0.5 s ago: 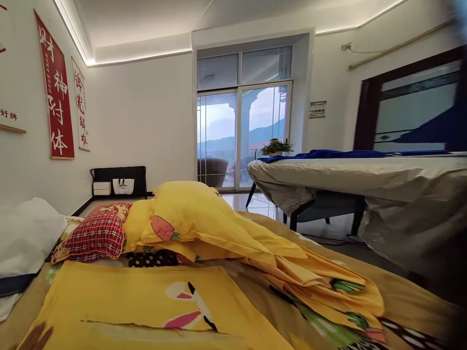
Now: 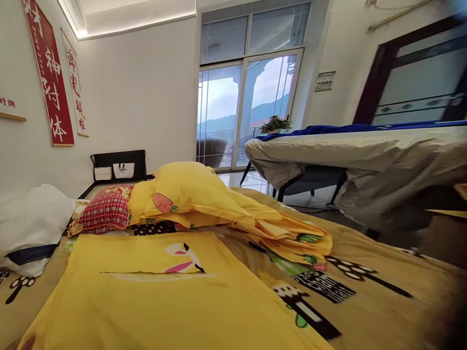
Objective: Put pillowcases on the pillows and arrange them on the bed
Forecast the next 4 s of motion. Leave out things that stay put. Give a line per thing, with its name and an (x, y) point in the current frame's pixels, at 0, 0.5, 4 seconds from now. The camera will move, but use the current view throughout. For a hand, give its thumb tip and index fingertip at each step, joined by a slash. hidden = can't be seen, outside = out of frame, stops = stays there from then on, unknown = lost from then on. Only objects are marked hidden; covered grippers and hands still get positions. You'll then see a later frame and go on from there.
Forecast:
white pillow: (33, 222) (33, 222) (224, 263)

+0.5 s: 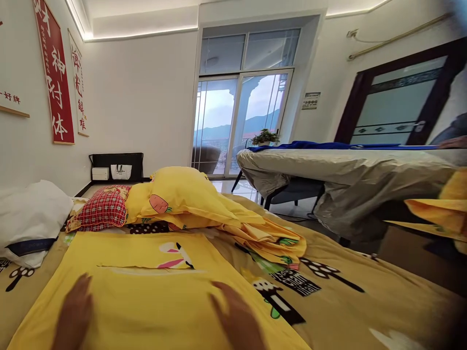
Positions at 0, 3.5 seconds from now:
white pillow: (31, 216) (214, 253)
left hand: (86, 294)/(89, 279) (112, 229)/(114, 225)
right hand: (215, 297)/(212, 286) (200, 255)/(194, 208)

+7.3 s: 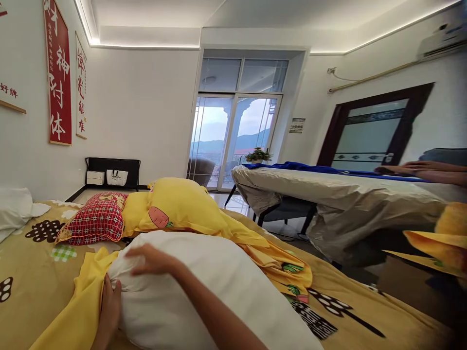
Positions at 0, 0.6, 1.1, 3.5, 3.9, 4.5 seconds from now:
yellow rabbit-print pillowcase: (82, 303) (88, 294) (93, 286) (85, 299) (90, 332) (90, 277)
white pillow: (208, 292) (205, 290) (214, 287) (191, 307) (194, 305) (197, 300)
right hand: (132, 275)/(125, 255) (145, 298)/(138, 290) unknown

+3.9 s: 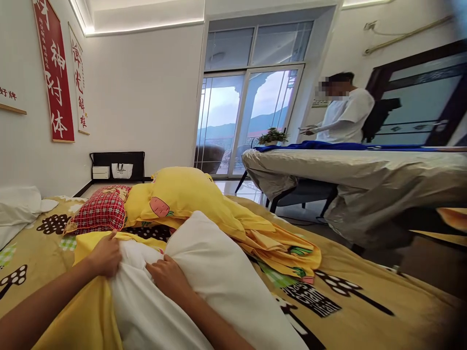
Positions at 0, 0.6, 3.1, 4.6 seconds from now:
yellow rabbit-print pillowcase: (88, 306) (84, 260) hidden (113, 198)
white pillow: (188, 286) (190, 281) hidden (142, 255)
left hand: (114, 260)/(115, 267) (139, 231)/(149, 227) unknown

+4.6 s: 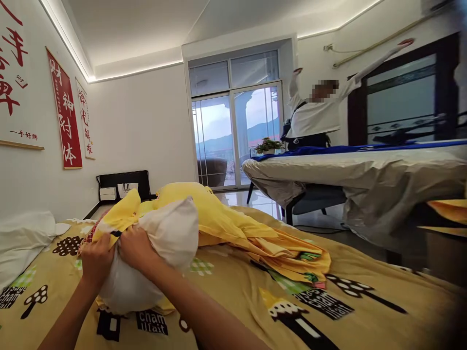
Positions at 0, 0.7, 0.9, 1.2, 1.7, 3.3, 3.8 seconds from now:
yellow rabbit-print pillowcase: (124, 214) (153, 239) (153, 242) (149, 232) (126, 218) (142, 277) (214, 304)
white pillow: (150, 258) (122, 290) (121, 294) (121, 287) (116, 269) (109, 223) (130, 326)
left hand: (108, 237)/(107, 237) (118, 234)/(122, 234) (129, 235)/(131, 235) (122, 222)/(126, 224) (110, 226)/(115, 222) (54, 215)/(50, 215) (69, 343)/(73, 344)
right hand: (121, 243)/(121, 236) (149, 274)/(138, 254) (142, 285)/(126, 263) (136, 251)/(129, 248) (124, 235)/(126, 228) unknown

